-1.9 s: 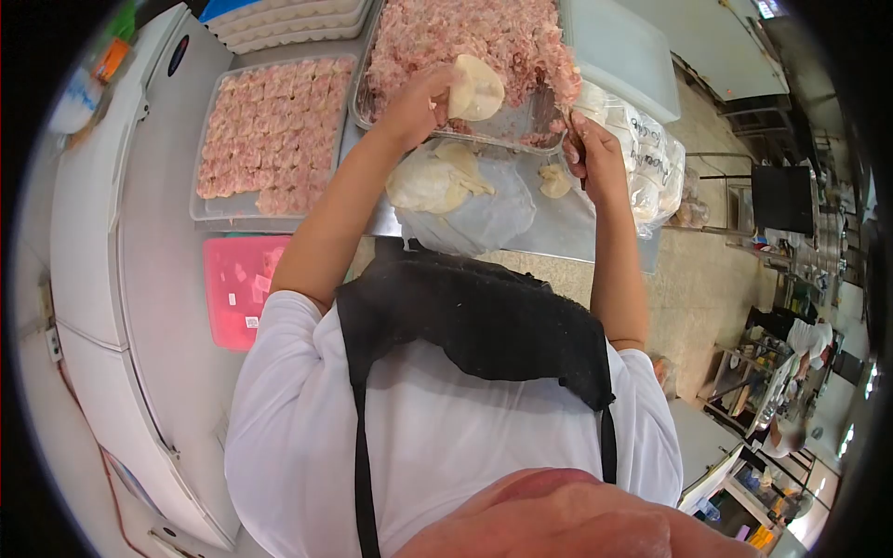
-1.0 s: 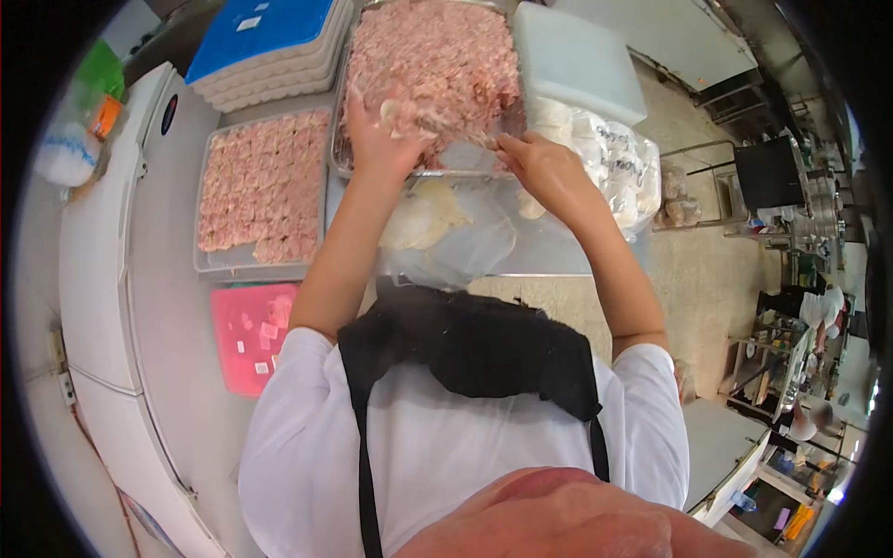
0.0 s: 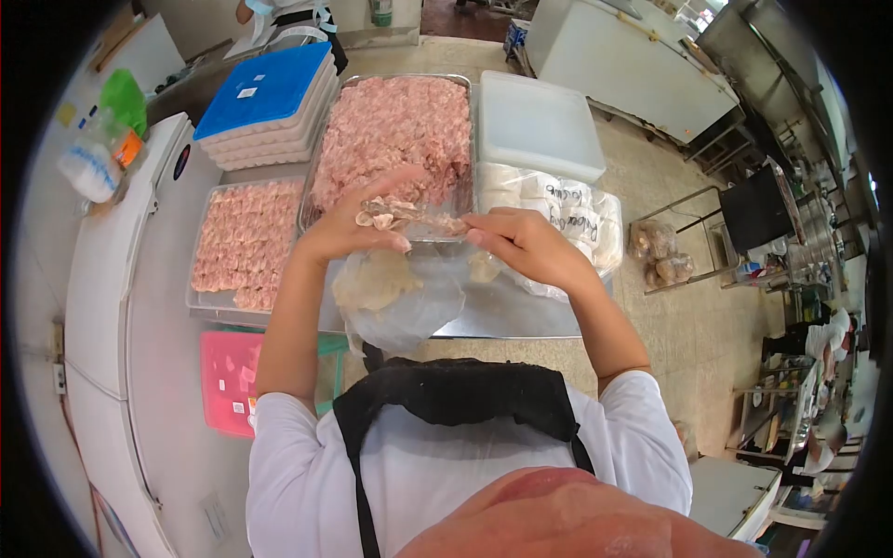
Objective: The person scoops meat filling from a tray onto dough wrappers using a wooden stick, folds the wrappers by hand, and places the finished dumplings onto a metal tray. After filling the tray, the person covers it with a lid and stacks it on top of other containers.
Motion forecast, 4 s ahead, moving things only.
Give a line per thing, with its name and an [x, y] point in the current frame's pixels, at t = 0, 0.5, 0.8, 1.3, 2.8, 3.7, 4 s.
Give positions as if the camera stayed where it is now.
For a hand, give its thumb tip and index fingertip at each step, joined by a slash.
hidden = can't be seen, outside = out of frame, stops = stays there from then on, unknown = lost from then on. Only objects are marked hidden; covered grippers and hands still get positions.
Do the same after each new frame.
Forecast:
wooden stick: [435, 220] [393, 195] [408, 199] [367, 211] [353, 301] [401, 292] [393, 242]
dumpling wrapper: [384, 215] [345, 203] [310, 193] [346, 191] [208, 305] [221, 289] [218, 301]
left hand: [414, 237]/[421, 200] [361, 209]/[354, 200] [326, 204]/[326, 169] [346, 217]/[353, 187] [216, 318]/[207, 291] [220, 290]/[225, 267] [221, 296]/[219, 274]
right hand: [475, 239]/[467, 226] [423, 214]/[423, 195] [429, 221]/[432, 214] [392, 228]/[400, 215] [374, 340]/[372, 328] [414, 332]/[414, 327] [425, 253]/[420, 240]

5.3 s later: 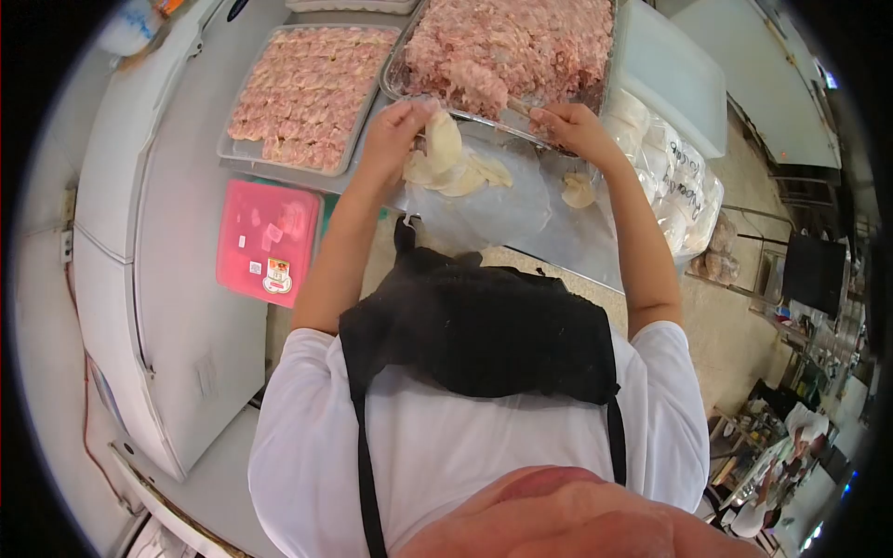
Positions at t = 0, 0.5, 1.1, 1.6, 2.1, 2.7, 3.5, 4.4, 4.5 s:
wooden stick: [516, 106] [549, 89] [497, 79] [535, 69] [536, 109] [540, 111] [311, 144] [444, 153] [473, 144]
dumpling wrapper: [442, 142] [449, 79] [438, 49] [452, 40] [479, 88] [458, 82] [240, 146] [250, 137] [262, 131]
left hand: [428, 105]/[433, 108] [437, 52]/[465, 56] [395, 9]/[454, 19] [436, 14]/[465, 13] [496, 109]/[490, 79] [490, 111]/[498, 65] [262, 161]/[258, 132] [255, 148]/[257, 121] [261, 136]/[264, 113]
right hand: [534, 114]/[537, 127] [557, 97]/[537, 110] [515, 108]/[516, 94] [564, 96]/[558, 82] [564, 129]/[557, 107] [581, 142]/[569, 122] [339, 167]/[350, 146] [458, 205]/[454, 199] [487, 190]/[479, 191]

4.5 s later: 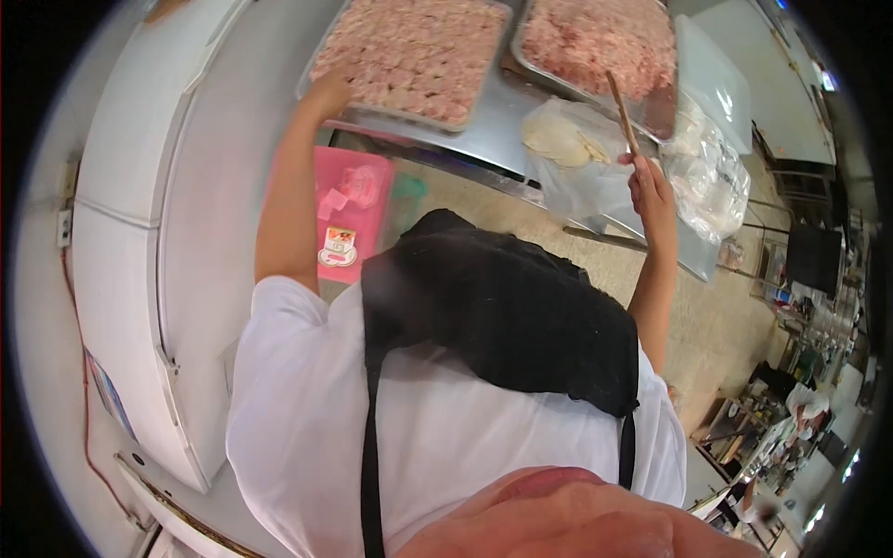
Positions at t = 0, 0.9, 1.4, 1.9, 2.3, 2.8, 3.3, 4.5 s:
wooden stick: [624, 121] [614, 101] [628, 96] [627, 96] [615, 75] [593, 87] [664, 87] [687, 73]
dumpling wrapper: hidden [574, 139] [585, 111] [593, 110] [599, 109] [595, 125] [615, 73] [621, 34]
left hand: [341, 87]/[343, 65] [575, 140]/[571, 134] [576, 97]/[573, 94] [605, 150]/[605, 142] [600, 106]/[600, 112] [600, 115]/[594, 114] [596, 42]/[615, 54] [621, 23]/[619, 13]
right hand: [638, 160]/[620, 161] [629, 107]/[629, 111] [645, 102]/[641, 108] [644, 101]/[653, 111] [620, 77]/[631, 83] [602, 91]/[612, 96] [669, 90]/[651, 98] [704, 104]/[690, 101]

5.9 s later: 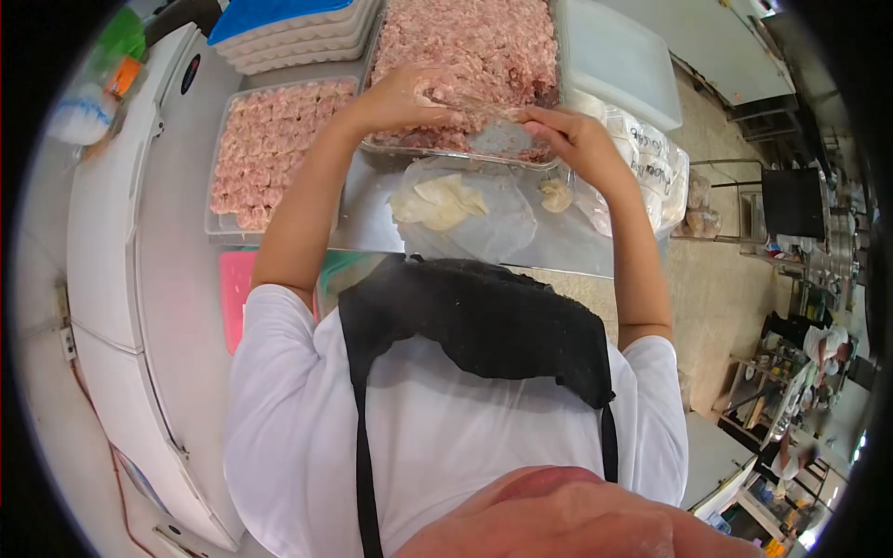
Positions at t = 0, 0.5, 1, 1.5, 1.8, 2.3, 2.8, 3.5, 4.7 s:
wooden stick: [495, 110] [524, 149] [478, 172] [291, 245] [331, 208] [407, 200] [497, 145] [471, 144] [468, 105]
dumpling wrapper: [434, 95] [448, 128] [410, 173] [255, 237] [208, 236] [221, 208] [230, 215] hidden hidden
dumpling wrapper: hidden hidden hidden hidden hidden hidden hidden [461, 195] [427, 74]
left hand: [456, 121]/[460, 75] [481, 160]/[478, 110] [449, 203]/[426, 143] [283, 258]/[264, 215] [217, 246]/[207, 223] [231, 216]/[222, 188] [240, 212]/[233, 192] [473, 190]/[470, 180] [394, 55]/[432, 47]
right hand: [533, 128]/[525, 116] [570, 164]/[560, 178] [537, 186]/[530, 166] [334, 269]/[336, 245] [371, 249]/[374, 238] [439, 249]/[437, 240] [527, 158]/[540, 162] [486, 147]/[499, 147] [478, 125]/[479, 122]

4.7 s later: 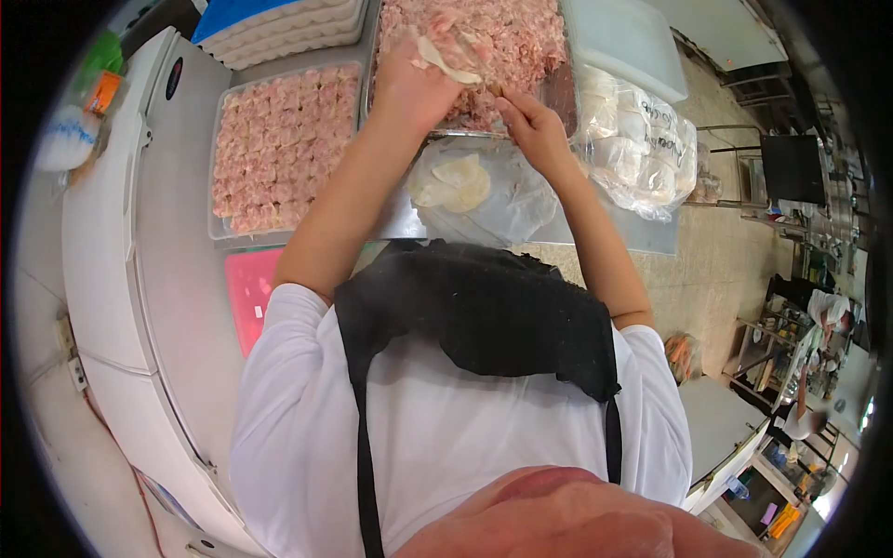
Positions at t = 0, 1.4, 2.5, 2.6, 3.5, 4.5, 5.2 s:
wooden stick: [490, 84] [510, 62] [498, 118] [483, 126] [491, 128] [513, 111] [510, 112]
dumpling wrapper: [446, 53] [455, 66] [436, 123] [414, 134] [217, 201] hidden hidden
left hand: [410, 34]/[449, 25] [484, 78]/[473, 55] [469, 151]/[446, 102] [448, 160]/[429, 111] [222, 223]/[215, 201] [418, 76]/[421, 41] [471, 184]/[470, 167]
right hand: [503, 104]/[502, 101] [569, 86]/[564, 68] [569, 170]/[558, 143] [548, 177]/[538, 153] [494, 207]/[484, 191] [568, 131]/[561, 123] [562, 128]/[556, 105]

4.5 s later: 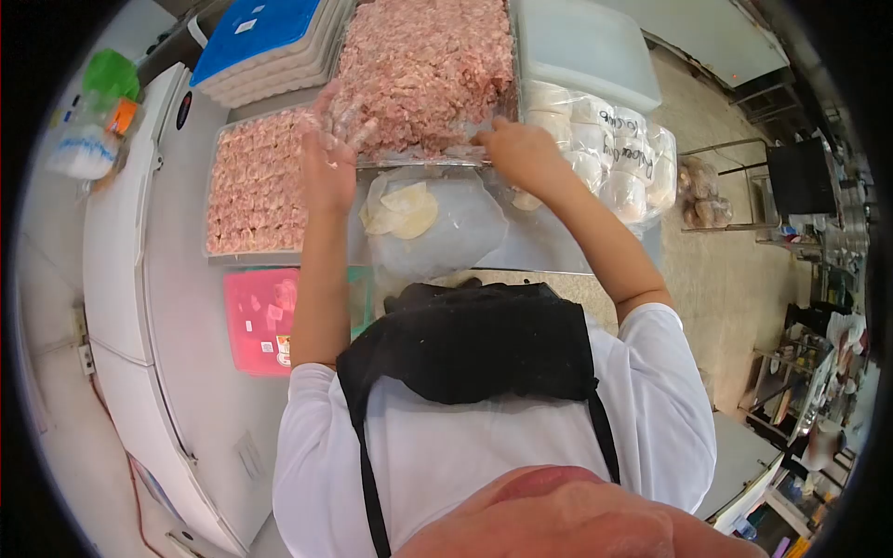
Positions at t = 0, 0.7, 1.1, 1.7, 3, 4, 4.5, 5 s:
wooden stick: [467, 138] [461, 139] [465, 143] [451, 141] [500, 147] stops
pink plastic lid: [271, 319] [271, 319] [271, 319] [273, 321] [213, 198] [262, 185] [285, 187] [257, 185]
left hand: [300, 122]/[328, 86] [414, 211]/[414, 195] [355, 170]/[361, 151] [272, 365]/[270, 368] [159, 266]/[162, 254] [193, 211]/[195, 207] [233, 121]/[234, 117] [201, 206]/[204, 198]
right hand: [497, 150]/[493, 143] [487, 147]/[478, 124] [462, 152]/[468, 141] [458, 139]/[456, 117] [321, 133]/[319, 118] [283, 131]/[279, 107] [286, 129]/[286, 100] [259, 237]/[255, 203]

